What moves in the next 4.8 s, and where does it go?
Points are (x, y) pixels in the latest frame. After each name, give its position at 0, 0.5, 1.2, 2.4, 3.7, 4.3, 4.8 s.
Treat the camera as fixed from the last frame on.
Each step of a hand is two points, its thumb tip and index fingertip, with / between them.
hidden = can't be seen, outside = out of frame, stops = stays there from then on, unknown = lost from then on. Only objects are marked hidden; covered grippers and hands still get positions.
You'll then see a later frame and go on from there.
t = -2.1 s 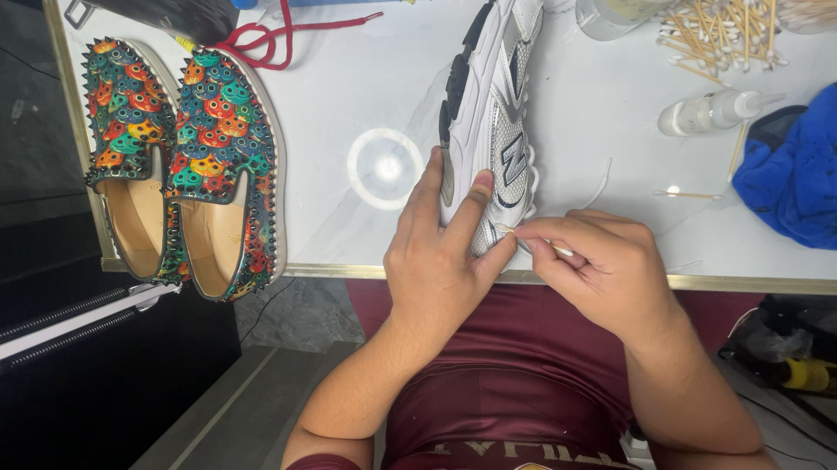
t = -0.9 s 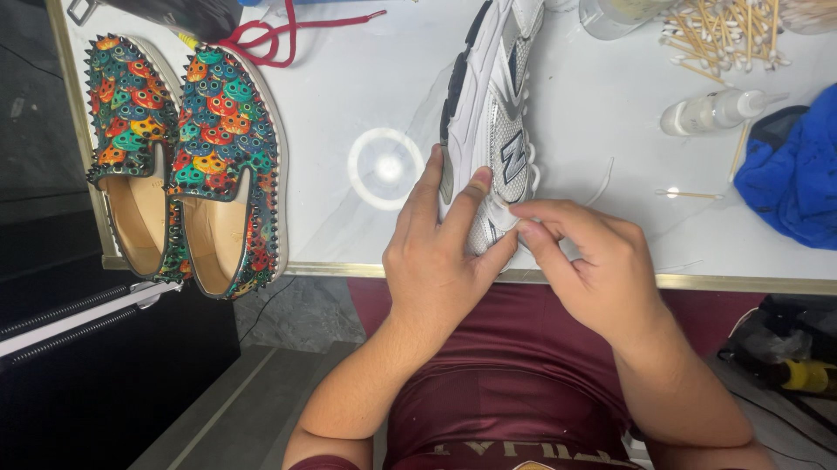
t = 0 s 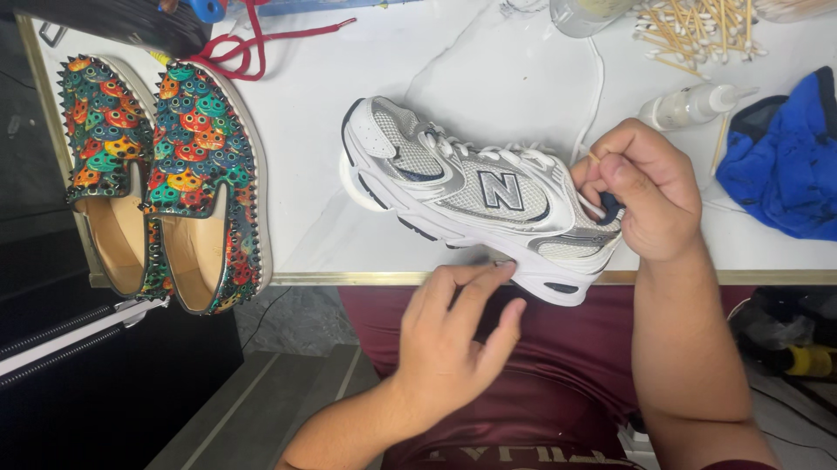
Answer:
white New Balance sneaker: (481, 198) (508, 191) (585, 222) (580, 220) (514, 153) (511, 155) (555, 132)
wooden cotton swab: (592, 157) (656, 160) (727, 226) (683, 264) (651, 175) hidden hidden
left hand: (516, 308)/(507, 264) (576, 260)/(598, 163) (618, 300)/(583, 242) (663, 242)/(650, 238) (621, 192)/(598, 169) (542, 229)/(519, 110) (528, 207)/(606, 148)
right hand: (613, 159)/(599, 173) (669, 176)/(653, 178) (734, 242)/(711, 232) (705, 251)/(733, 243) (667, 175)/(669, 173) (660, 160)/(646, 169) (691, 256)/(627, 123)

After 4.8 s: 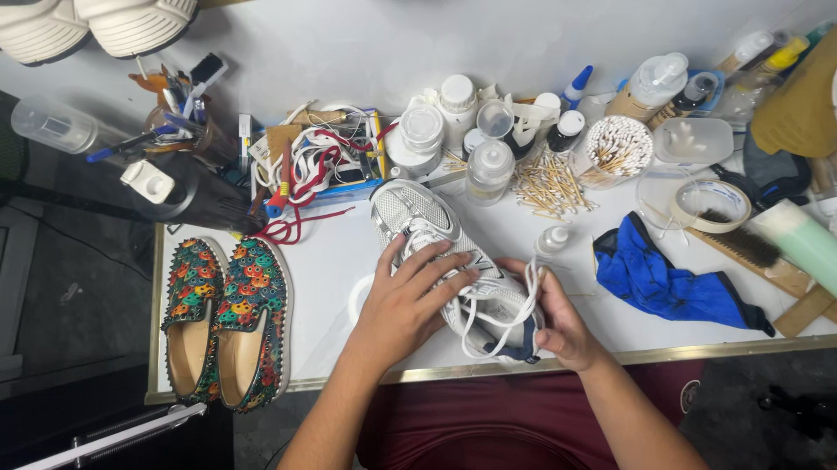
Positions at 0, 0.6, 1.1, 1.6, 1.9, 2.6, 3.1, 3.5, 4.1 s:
white New Balance sneaker: (455, 268) (437, 257) (432, 252) (424, 259) (417, 266) (445, 266) (446, 270) (450, 273) (438, 283)
wooden cotton swab: hidden hidden (570, 319) (619, 353) (610, 355) (435, 325) hidden hidden hidden
left hand: (450, 315)/(475, 273) (431, 304)/(415, 275) (406, 284)/(387, 275) (389, 289)/(378, 285) (382, 291)/(373, 286) (429, 297)/(436, 269) (438, 329)/(444, 315) (440, 336)/(445, 331) (455, 378)/(446, 336)
right hand: (543, 336)/(512, 261) (481, 339)/(515, 311) (505, 344)/(546, 323) (541, 330)/(575, 331) (526, 331)/(572, 333) (451, 320)/(458, 321) (475, 364)/(474, 327) (471, 371)/(463, 330) (474, 375)/(453, 328)

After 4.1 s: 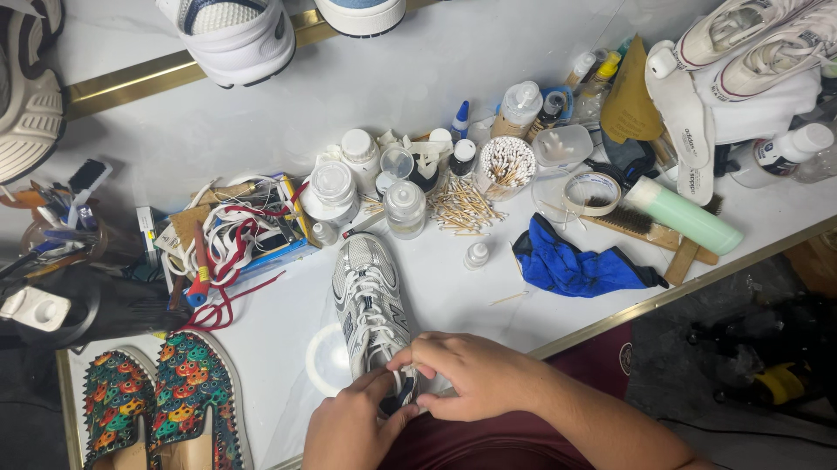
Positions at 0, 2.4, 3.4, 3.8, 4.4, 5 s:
white New Balance sneaker: (375, 324) (106, 64) hidden hidden hidden hidden
white New Balance sneaker: (233, 39) hidden (466, 283) (475, 289) (439, 290) (383, 348)
wooden cotton swab: hidden (458, 303) (533, 270) (547, 271) (506, 292) hidden
right hand: (427, 407)/(396, 366) (440, 322)/(461, 317) (489, 337)/(502, 264) (507, 338)/(513, 271) (461, 359)/(490, 304) (452, 303)/(445, 321)

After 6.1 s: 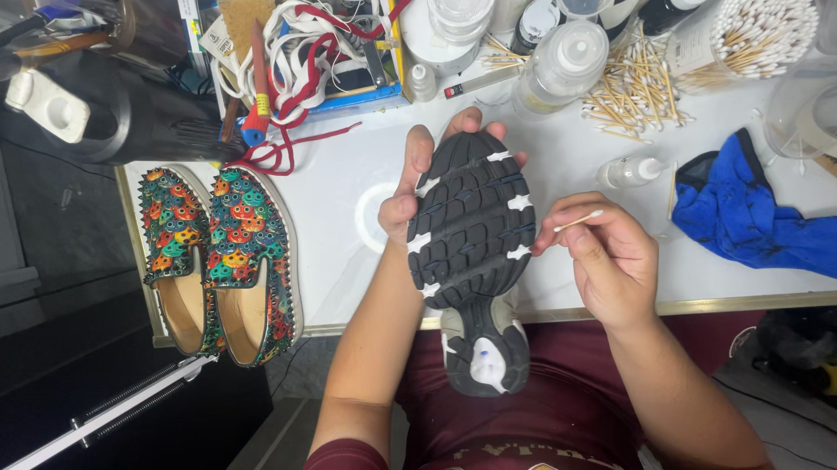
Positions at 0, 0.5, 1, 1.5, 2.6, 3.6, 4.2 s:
white New Balance sneaker: (473, 255) (482, 287) (497, 275) (500, 276) (494, 280) (502, 283) (480, 287)
wooden cotton swab: (575, 222) (559, 206) (547, 176) (535, 184) (504, 141) (604, 182) (675, 229)
small clear dropper bottle: (629, 172) (629, 172) hidden hidden (628, 161) (652, 157) (652, 157)
left hand: (419, 204)/(429, 182) (482, 202)/(479, 175) (522, 186)/(524, 172) (517, 188)/(518, 181) (484, 147)/(482, 153) (522, 232)/(530, 184) (493, 176)/(490, 176)
right hand: (573, 232)/(562, 222) (565, 214)/(563, 199) (540, 177)/(562, 160) (541, 186)/(575, 171) (606, 175)/(640, 141) (602, 180)/(613, 173) (687, 228)/(675, 229)

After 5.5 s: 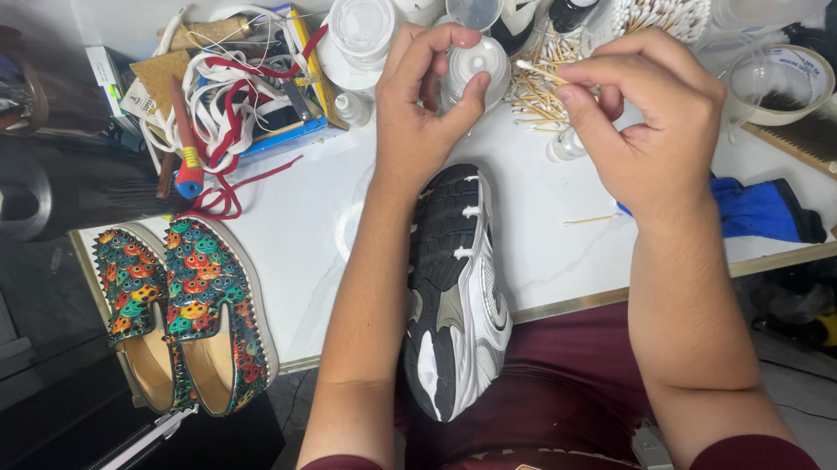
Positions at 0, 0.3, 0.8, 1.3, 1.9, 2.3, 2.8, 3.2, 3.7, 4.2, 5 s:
white New Balance sneaker: (455, 290) (455, 290) (455, 290) (455, 290) (455, 290) (455, 290) (458, 300) (435, 310) (452, 287) (457, 284) (466, 298)
wooden cotton swab: (549, 74) (531, 56) (528, 53) (525, 56) (527, 59) (520, 57) (517, 62) (522, 127) (482, 210) (475, 214) (446, 227)
left hand: (483, 81)/(470, 46) (484, 80)/(472, 38) (487, 80)/(476, 33) (488, 82)/(478, 31) (495, 80)/(480, 34) (417, 129)/(420, 136) (433, 186)/(438, 166) (418, 210)/(453, 182) (403, 185)/(475, 181) (395, 174)/(470, 164) (403, 179)/(469, 158)
right hand: (568, 88)/(570, 74) (556, 68)/(550, 58) (555, 61)/(548, 51) (555, 65)/(546, 55) (558, 65)/(552, 61) (547, 66)/(546, 61) (544, 70)/(543, 73) (531, 128)/(534, 125) (505, 207)/(495, 197) (499, 208)/(478, 203) (484, 229)/(455, 218)

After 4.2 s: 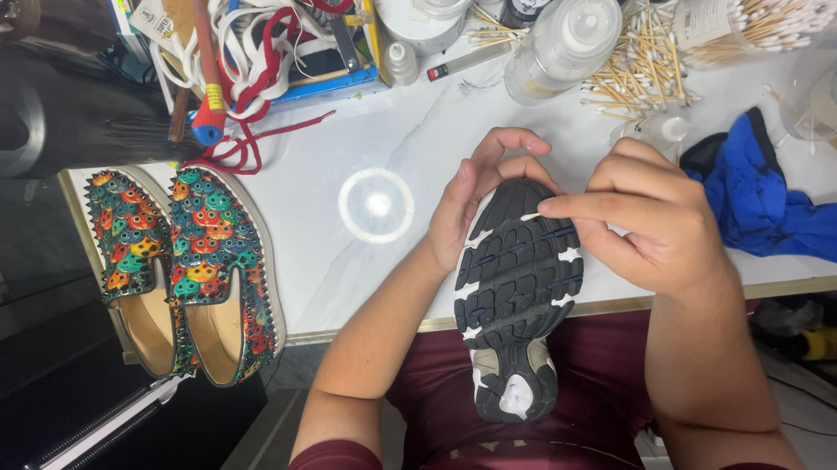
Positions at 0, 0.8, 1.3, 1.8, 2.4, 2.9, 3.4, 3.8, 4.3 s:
white New Balance sneaker: (517, 294) (525, 309) (512, 322) (513, 320) (508, 310) (510, 307) stops
wooden cotton swab: (539, 214) (506, 226) (505, 230) (522, 218) (532, 209) (527, 198) (526, 213) (529, 213) (517, 208)
left hand: (458, 158)/(534, 154) (466, 166)/(533, 147) (457, 173)/(535, 150) (456, 173)/(536, 149) (451, 178)/(535, 145) (457, 177)/(537, 147) (466, 173)/(538, 141) stops
right hand: (566, 211)/(549, 204) (547, 232)/(522, 219) (540, 239)/(515, 225) (552, 227)/(524, 216) (562, 214)/(537, 205) (539, 208)/(542, 196) (545, 220)/(543, 207) (543, 220)/(544, 209) (532, 219)/(529, 206)

